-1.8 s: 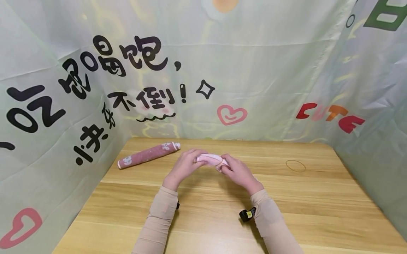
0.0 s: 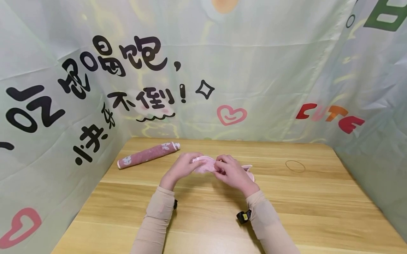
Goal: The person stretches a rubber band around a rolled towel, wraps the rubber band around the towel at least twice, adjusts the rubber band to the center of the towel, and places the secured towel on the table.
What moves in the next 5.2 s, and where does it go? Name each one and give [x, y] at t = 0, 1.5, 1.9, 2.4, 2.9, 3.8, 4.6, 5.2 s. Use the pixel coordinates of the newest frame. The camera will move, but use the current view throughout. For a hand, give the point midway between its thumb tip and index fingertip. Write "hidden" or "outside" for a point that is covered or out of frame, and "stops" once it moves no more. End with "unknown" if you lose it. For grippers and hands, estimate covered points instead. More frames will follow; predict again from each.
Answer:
right hand: [220, 173] [217, 172] [217, 175] [218, 166] [221, 170] [223, 168] [219, 169] [220, 164]

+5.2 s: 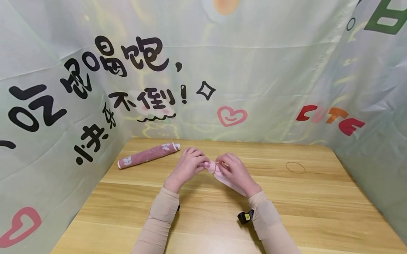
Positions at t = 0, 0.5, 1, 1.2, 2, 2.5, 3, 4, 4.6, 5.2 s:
left hand: [211, 166] [212, 165] [210, 163] [209, 162] [210, 162] [214, 166] [211, 165] [213, 164] [204, 157] [208, 156]
right hand: [221, 165] [220, 169] [225, 173] [223, 171] [221, 169] [223, 170] [222, 169] [221, 173] [221, 168] [219, 167]

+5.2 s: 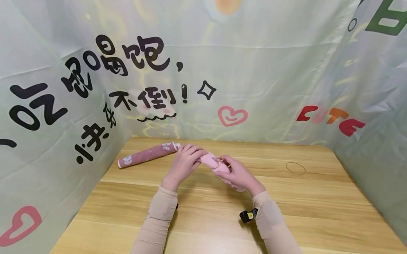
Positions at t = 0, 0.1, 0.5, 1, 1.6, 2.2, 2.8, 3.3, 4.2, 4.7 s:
light pink rolled towel: [216, 165] [217, 165] [217, 164] [215, 166] [213, 169] [214, 172] [214, 174] [214, 169] [215, 163] [216, 166]
thin brown rubber band: [216, 166] [217, 166] [221, 164] [218, 166] [213, 170] [213, 172] [214, 175] [215, 167] [217, 163] [217, 166]
left hand: [208, 156] [208, 157] [213, 163] [212, 165] [209, 164] [210, 164] [209, 165] [206, 161] [209, 159] [213, 165]
right hand: [220, 166] [221, 167] [226, 167] [225, 168] [221, 167] [219, 168] [223, 174] [221, 167] [223, 167] [225, 168]

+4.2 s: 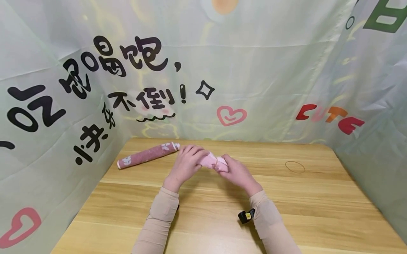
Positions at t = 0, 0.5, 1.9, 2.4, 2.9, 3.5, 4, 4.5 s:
light pink rolled towel: [214, 162] [215, 166] [213, 173] [212, 171] [213, 166] stops
thin brown rubber band: [216, 162] [216, 166] [212, 171] [212, 169] [213, 166] [216, 166] stops
left hand: [208, 159] [212, 165] [211, 163] [207, 159] [206, 157] [209, 159] [214, 165] [212, 165]

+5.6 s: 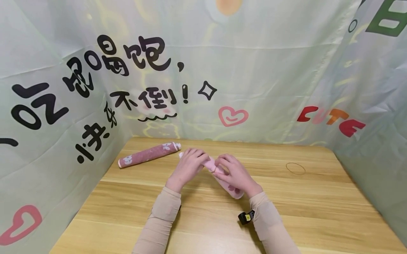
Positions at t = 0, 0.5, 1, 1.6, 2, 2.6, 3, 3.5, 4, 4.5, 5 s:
right hand: [218, 171] [219, 173] [218, 167] [218, 172] [218, 167] [219, 167] [224, 166] [223, 166] [220, 162] [220, 170] [223, 173]

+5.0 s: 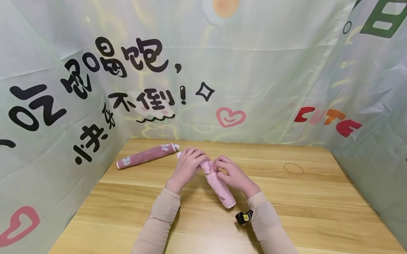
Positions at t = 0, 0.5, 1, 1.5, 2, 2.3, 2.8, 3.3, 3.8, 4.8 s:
light pink rolled towel: [211, 174] [209, 164] [210, 162] [213, 162] [219, 160] [221, 157] [226, 150] [228, 146] [230, 144] [231, 152]
thin brown rubber band: [211, 173] [209, 164] [210, 162] [214, 162] [221, 160] [223, 157] [229, 150] [232, 147] [233, 145] [234, 152]
left hand: [209, 163] [204, 157] [204, 157] [201, 158] [203, 158] [206, 155] [210, 148] [215, 143] [219, 142] [222, 149]
right hand: [221, 173] [217, 165] [224, 166] [230, 165] [237, 162] [240, 159] [247, 152] [249, 149] stops

